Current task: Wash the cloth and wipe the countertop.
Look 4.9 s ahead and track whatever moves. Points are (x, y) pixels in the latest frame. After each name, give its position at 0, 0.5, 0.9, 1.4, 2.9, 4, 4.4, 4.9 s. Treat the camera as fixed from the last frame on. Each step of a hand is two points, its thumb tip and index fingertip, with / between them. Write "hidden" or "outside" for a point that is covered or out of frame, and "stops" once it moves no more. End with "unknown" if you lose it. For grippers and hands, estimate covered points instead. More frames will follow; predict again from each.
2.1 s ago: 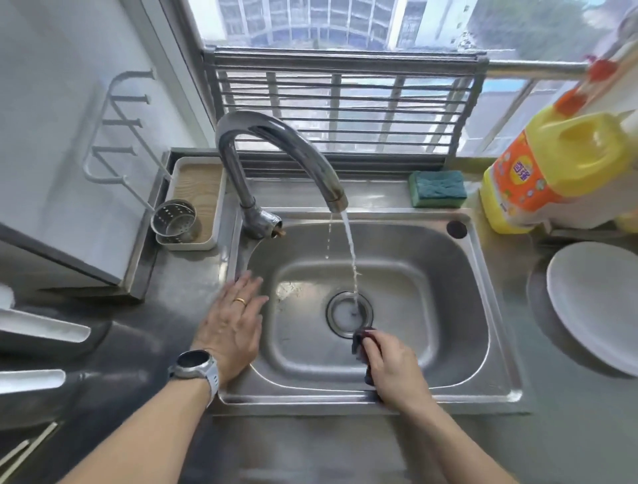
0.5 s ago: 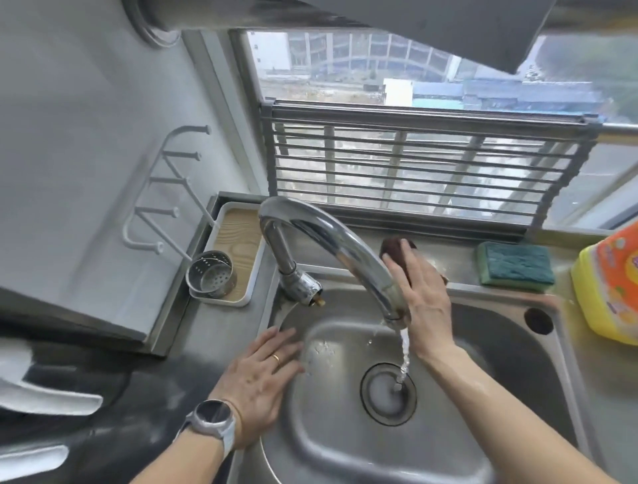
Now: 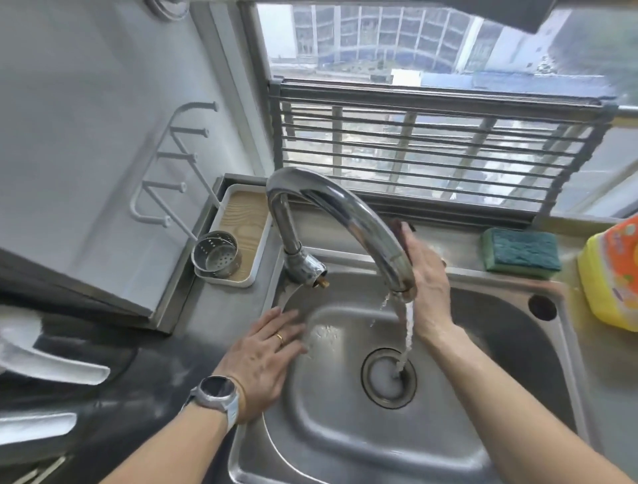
dark brown cloth: (404, 234) (412, 243) (448, 247) (385, 336) (329, 470) (514, 334) (360, 290) (368, 300)
left hand: (282, 365)/(299, 355) (300, 361)/(301, 354) (300, 361)/(301, 354) (296, 358)/(301, 348) (321, 413)/(316, 398) (325, 415)/(315, 411) (322, 415)/(317, 410) (319, 412)/(317, 408)
right hand: (383, 263)/(386, 231) (404, 263)/(403, 238) (437, 260)/(447, 241) (400, 325)/(389, 315) (335, 476)/(342, 478) (546, 351)/(529, 346) (390, 295)/(362, 290) (397, 314)/(384, 309)

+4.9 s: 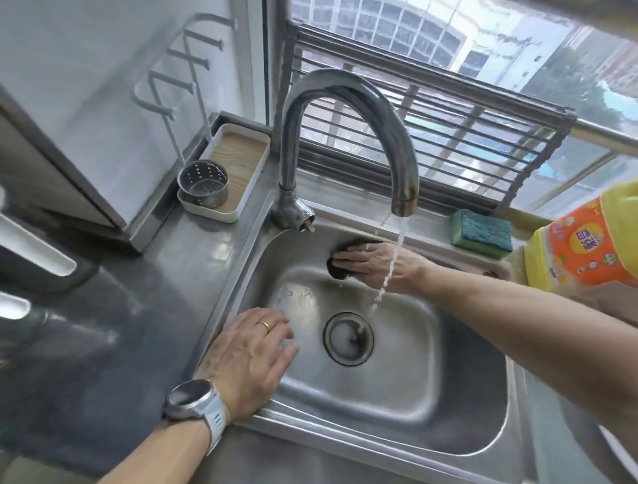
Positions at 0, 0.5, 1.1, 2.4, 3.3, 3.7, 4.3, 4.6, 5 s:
dark brown cloth: (344, 260) (432, 336) (264, 275) (290, 321) (282, 355) (291, 390) (436, 268) (413, 255) (404, 222)
left hand: (291, 343)/(286, 344) (289, 339)/(286, 344) (207, 282)/(223, 266) (273, 335)/(265, 329) (273, 335)/(263, 331) (274, 332)/(272, 318) stops
right hand: (370, 275)/(357, 272) (435, 355)/(428, 336) (264, 270)/(257, 268) (293, 343)/(277, 323) (278, 371)/(275, 345) (294, 391)/(291, 396) (463, 278)/(451, 275) (444, 263)/(427, 265) (415, 255)/(413, 221)

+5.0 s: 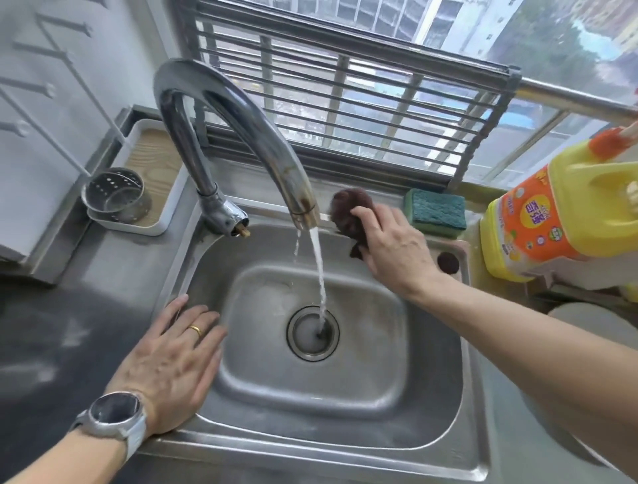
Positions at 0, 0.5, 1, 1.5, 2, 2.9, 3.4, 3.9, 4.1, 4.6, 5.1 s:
dark brown cloth: (350, 213) (338, 201) (295, 291) (187, 276) (212, 404) (380, 303) (253, 325) (330, 339) (336, 329) hidden hidden
left hand: (216, 351)/(214, 335) (215, 351)/(214, 336) (218, 355)/(216, 340) (160, 353)/(170, 345) (189, 316)/(201, 315) (194, 318)/(207, 318) (207, 314)/(221, 311) (324, 298)/(327, 306) (329, 297)/(336, 318) (323, 306)/(330, 328) (321, 328)/(332, 341)
right hand: (365, 247)/(358, 211) (332, 235)/(345, 209) (288, 273)/(297, 278) (185, 276)/(199, 253) (221, 401)/(220, 397) (379, 325)/(368, 298) (269, 334)/(254, 316) (324, 301)/(311, 306) (324, 299)/(325, 303) (321, 309)/(316, 317) (331, 326)/(318, 334)

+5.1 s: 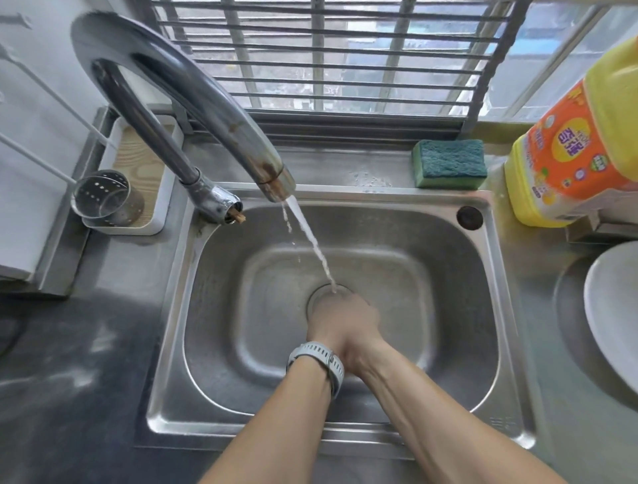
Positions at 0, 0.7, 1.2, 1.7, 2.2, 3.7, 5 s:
dark brown cloth: hidden hidden hidden (349, 343) (371, 344) (415, 294) (97, 52)
left hand: (338, 305)/(351, 317) (311, 257)/(339, 266) (343, 276)/(359, 300) (341, 300)/(351, 308) (368, 307)/(369, 311) (392, 292)/(354, 204) outside/(12, 144)
right hand: (347, 302)/(335, 312) (310, 256)/(302, 270) (339, 272)/(327, 291) (353, 303)/(341, 310) (369, 300)/(345, 312) (476, 296)/(474, 201) outside

